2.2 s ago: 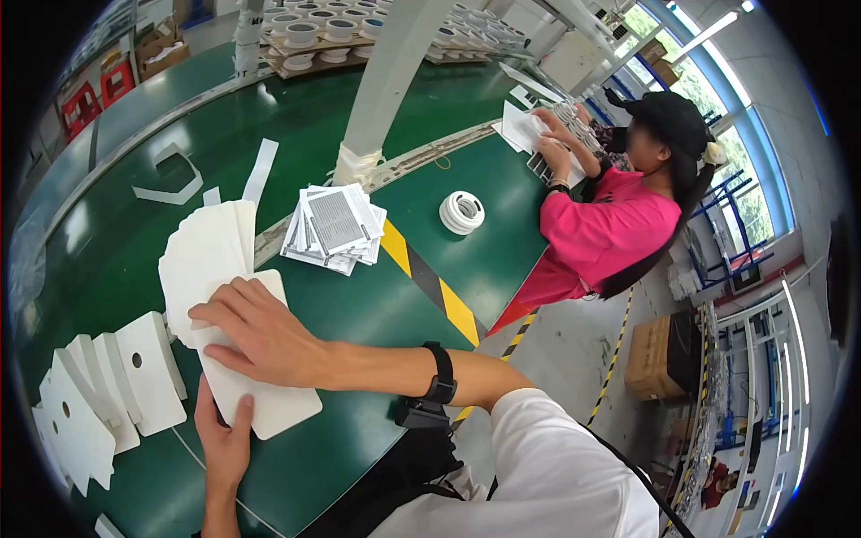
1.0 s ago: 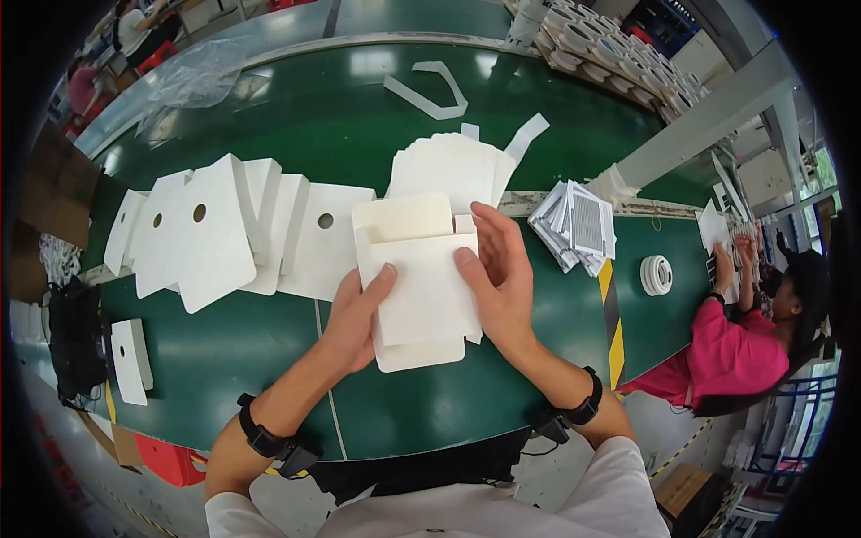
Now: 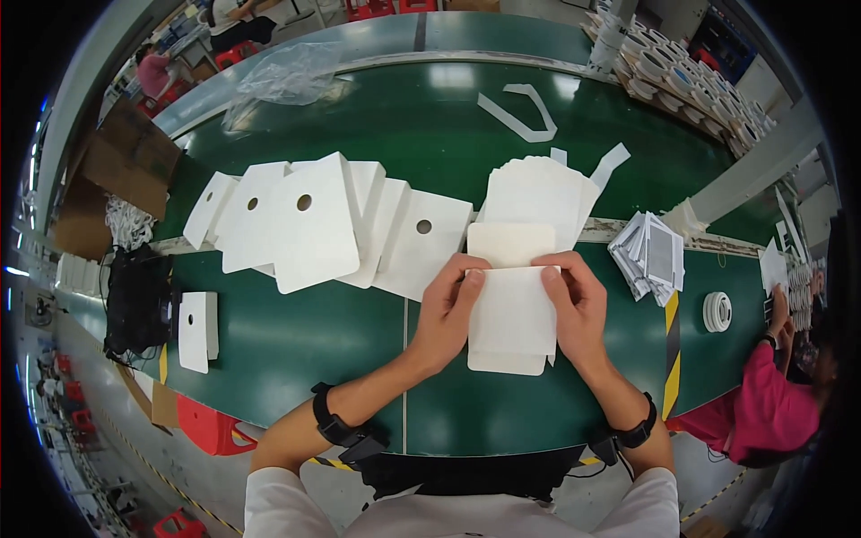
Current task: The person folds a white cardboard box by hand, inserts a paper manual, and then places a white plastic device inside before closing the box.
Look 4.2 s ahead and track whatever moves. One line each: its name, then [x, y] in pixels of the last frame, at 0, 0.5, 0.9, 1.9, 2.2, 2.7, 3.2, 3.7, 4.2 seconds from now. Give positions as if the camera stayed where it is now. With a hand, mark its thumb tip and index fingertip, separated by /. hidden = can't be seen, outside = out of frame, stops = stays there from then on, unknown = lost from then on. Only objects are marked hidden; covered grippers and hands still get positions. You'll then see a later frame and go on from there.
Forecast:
white cardboard box with round hole: [511, 307] [508, 327] [559, 250] [479, 289] [479, 289] [478, 298] [494, 258] [517, 278] [538, 280]
left hand: [477, 271]/[488, 276] [483, 284]/[493, 288] [485, 312]/[487, 269] [448, 275]/[461, 257] [450, 271]/[459, 260] [454, 278]/[455, 260] [489, 297]/[472, 259] [512, 318]/[503, 277] [517, 308]/[511, 275]
right hand: [543, 273]/[533, 267] [535, 288]/[525, 262] [610, 239]/[614, 210] [522, 277]/[516, 216] [510, 291]/[524, 222] [503, 289]/[510, 250] [553, 274]/[571, 244] [646, 276]/[659, 238] [690, 251]/[697, 240]

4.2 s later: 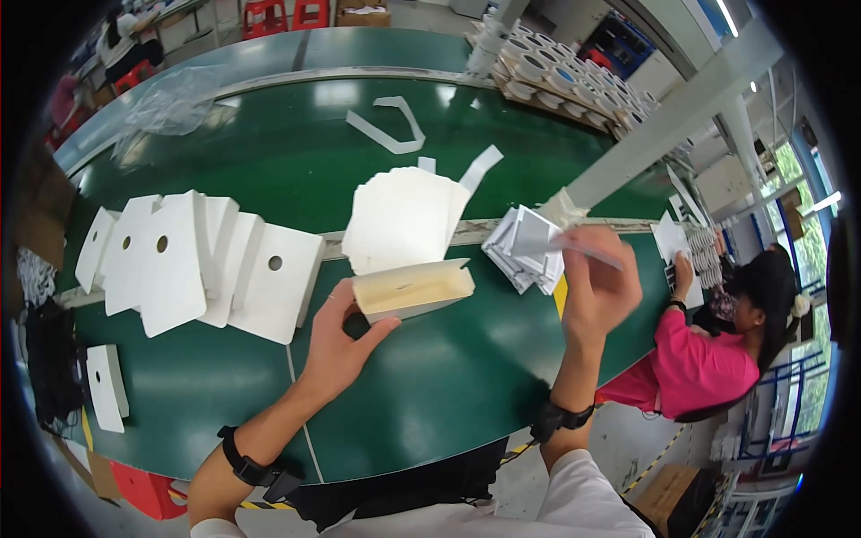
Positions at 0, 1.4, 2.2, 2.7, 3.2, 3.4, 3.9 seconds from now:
folded printed paper manual: [549, 238] [432, 303] [416, 298] hidden hidden hidden hidden
folded printed paper manual: hidden [454, 324] [376, 340] [376, 340] [376, 340] [376, 340] [359, 312]
left hand: [395, 322]/[384, 290] [384, 317]/[371, 286] [373, 313]/[358, 282] [371, 314]/[365, 283] [378, 318]/[361, 275] [377, 312]/[353, 269] [387, 320]/[382, 300]
right hand: [566, 238]/[572, 226] [481, 314]/[475, 292] [463, 294]/[458, 278] [462, 303]/[450, 284] [436, 310]/[422, 277] [438, 309]/[424, 279] [438, 300]/[451, 263]

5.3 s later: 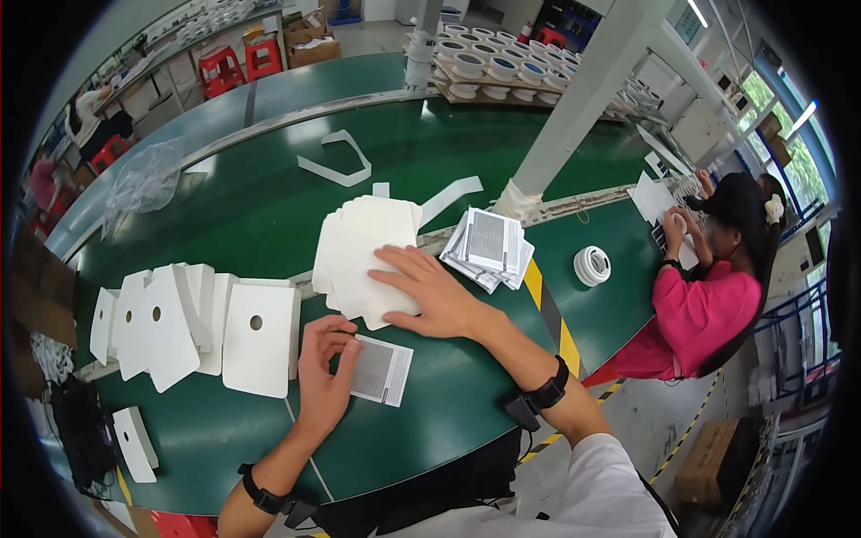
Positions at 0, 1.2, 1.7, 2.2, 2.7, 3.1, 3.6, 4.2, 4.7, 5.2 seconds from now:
white cardboard box with round hole: [374, 269] [311, 341] [357, 363] [381, 373] [383, 349] [377, 331] [359, 350] [365, 358] [377, 387] [380, 366]
left hand: [354, 351]/[343, 319] [267, 338]/[346, 296] [321, 376]/[375, 337] [352, 352]/[401, 350] [374, 349]/[392, 316] [355, 323]/[333, 291] [329, 348]/[325, 330] [323, 345]/[337, 343] [354, 350]/[362, 353] [347, 340]/[337, 318]
right hand: [390, 317]/[374, 274] [363, 367]/[350, 346] [365, 374]/[351, 326] [377, 357]/[368, 318] [418, 317]/[417, 282] [401, 332]/[404, 275] [389, 336]/[371, 311] [382, 321]/[364, 311] [386, 343]/[362, 324] [387, 320]/[367, 308]

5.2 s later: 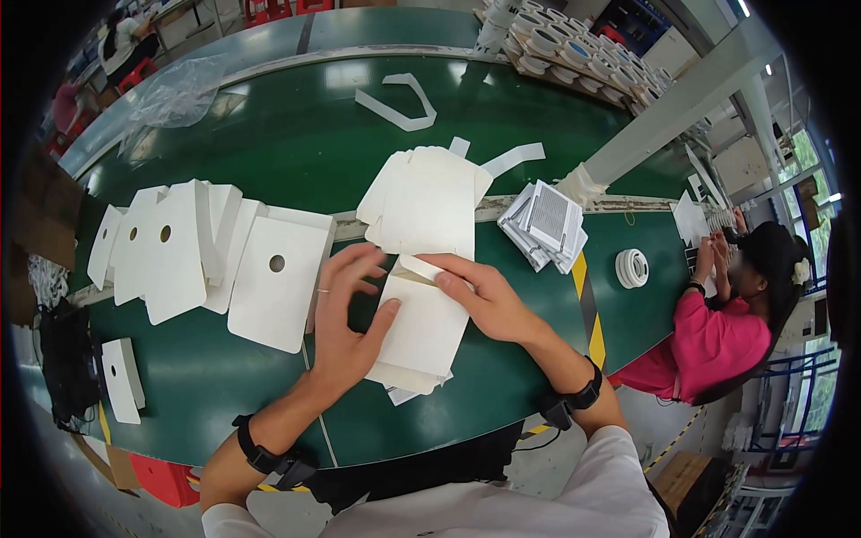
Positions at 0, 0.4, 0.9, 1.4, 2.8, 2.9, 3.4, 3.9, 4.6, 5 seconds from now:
white cardboard box with round hole: [420, 327] [421, 252] [396, 293] [393, 290] [415, 277] [413, 283] [421, 286] [442, 266] [260, 327] [260, 327]
folded printed paper manual: [401, 394] [401, 394] [401, 394] [401, 394] [459, 353] [465, 342] hidden hidden [239, 395] [239, 395]
left hand: [390, 293]/[385, 267] [388, 300]/[391, 270] [382, 293]/[394, 272] [378, 308]/[378, 278] [383, 300]/[369, 267] [388, 304]/[377, 271] [396, 304]/[382, 274] [405, 313]/[400, 277] [424, 332]/[421, 327] [309, 417]/[295, 393]
right hand: [437, 279]/[414, 262] [485, 242]/[478, 205] [446, 281]/[426, 224] [438, 285]/[433, 230] [458, 365]/[447, 346] [487, 345]/[481, 335] [485, 313]/[469, 298] [453, 291]/[474, 274] [435, 278]/[427, 219] [422, 289]/[405, 226]

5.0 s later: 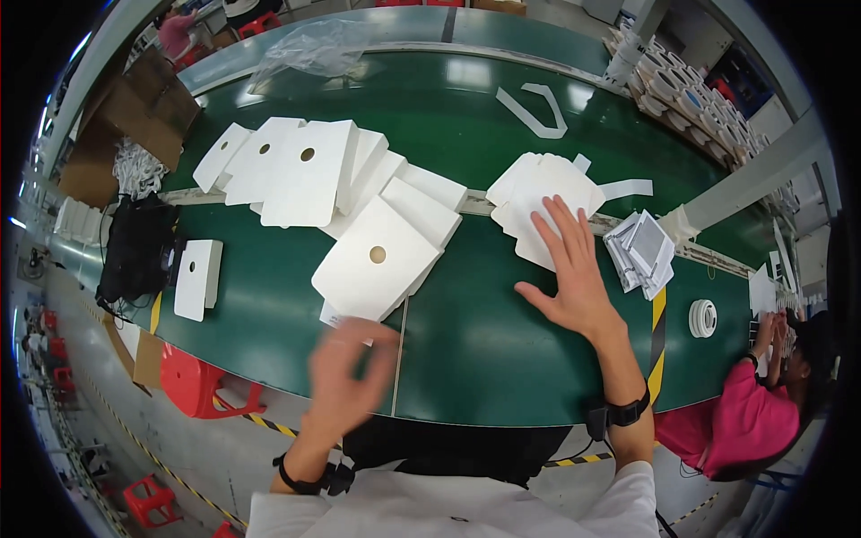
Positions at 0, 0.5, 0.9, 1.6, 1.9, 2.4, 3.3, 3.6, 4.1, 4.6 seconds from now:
white cardboard box with round hole: [375, 262] [372, 259] [424, 198] [423, 177] stops
white cardboard box blank: [549, 208] [549, 208] [549, 208] [549, 208] [549, 208] [561, 219] [538, 301] [529, 309] [530, 309] [526, 264]
left hand: [390, 360]/[389, 332] [343, 308]/[336, 284] [342, 213]/[352, 188] [383, 245]/[387, 253] [458, 313]/[454, 317] [530, 318]/[519, 315] [529, 329]/[548, 272] [526, 316]/[547, 277] [539, 305]/[553, 273] [501, 258]/[502, 227]
right hand: [527, 277]/[532, 215] [434, 271]/[393, 242] [446, 248]/[451, 191] [488, 211]/[460, 165] [548, 241]/[544, 202] [551, 277]/[546, 234] [544, 301]/[550, 248] [540, 302]/[548, 250] [560, 305]/[563, 282] [560, 267]/[577, 230]

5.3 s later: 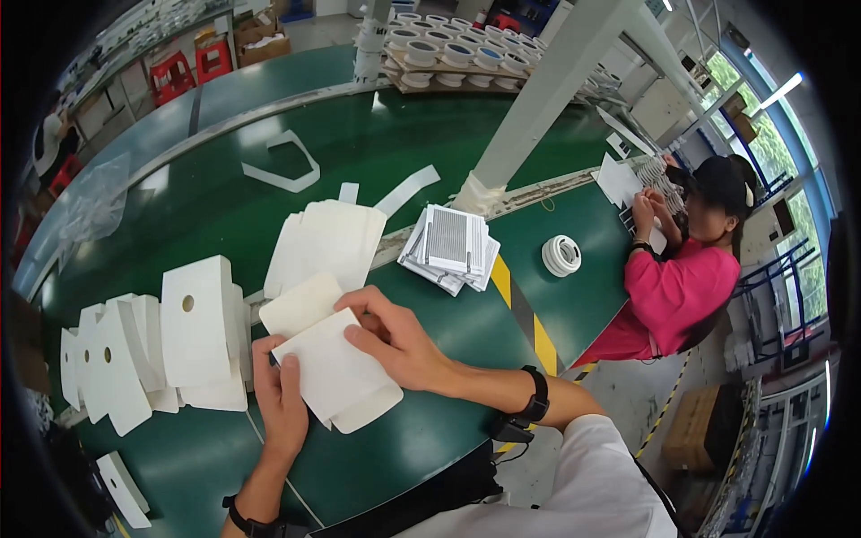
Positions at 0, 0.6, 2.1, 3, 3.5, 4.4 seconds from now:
white cardboard box blank: [332, 356] [332, 394] [306, 352] [314, 364] stops
left hand: [293, 360]/[289, 341] [302, 360]/[311, 369] [308, 352]/[303, 333] [312, 356]/[319, 335] stops
right hand: [353, 330]/[345, 309] [349, 349]/[347, 273] [369, 302]/[356, 265] [358, 323]/[337, 280] [358, 328]/[335, 280] [366, 341]/[333, 283]

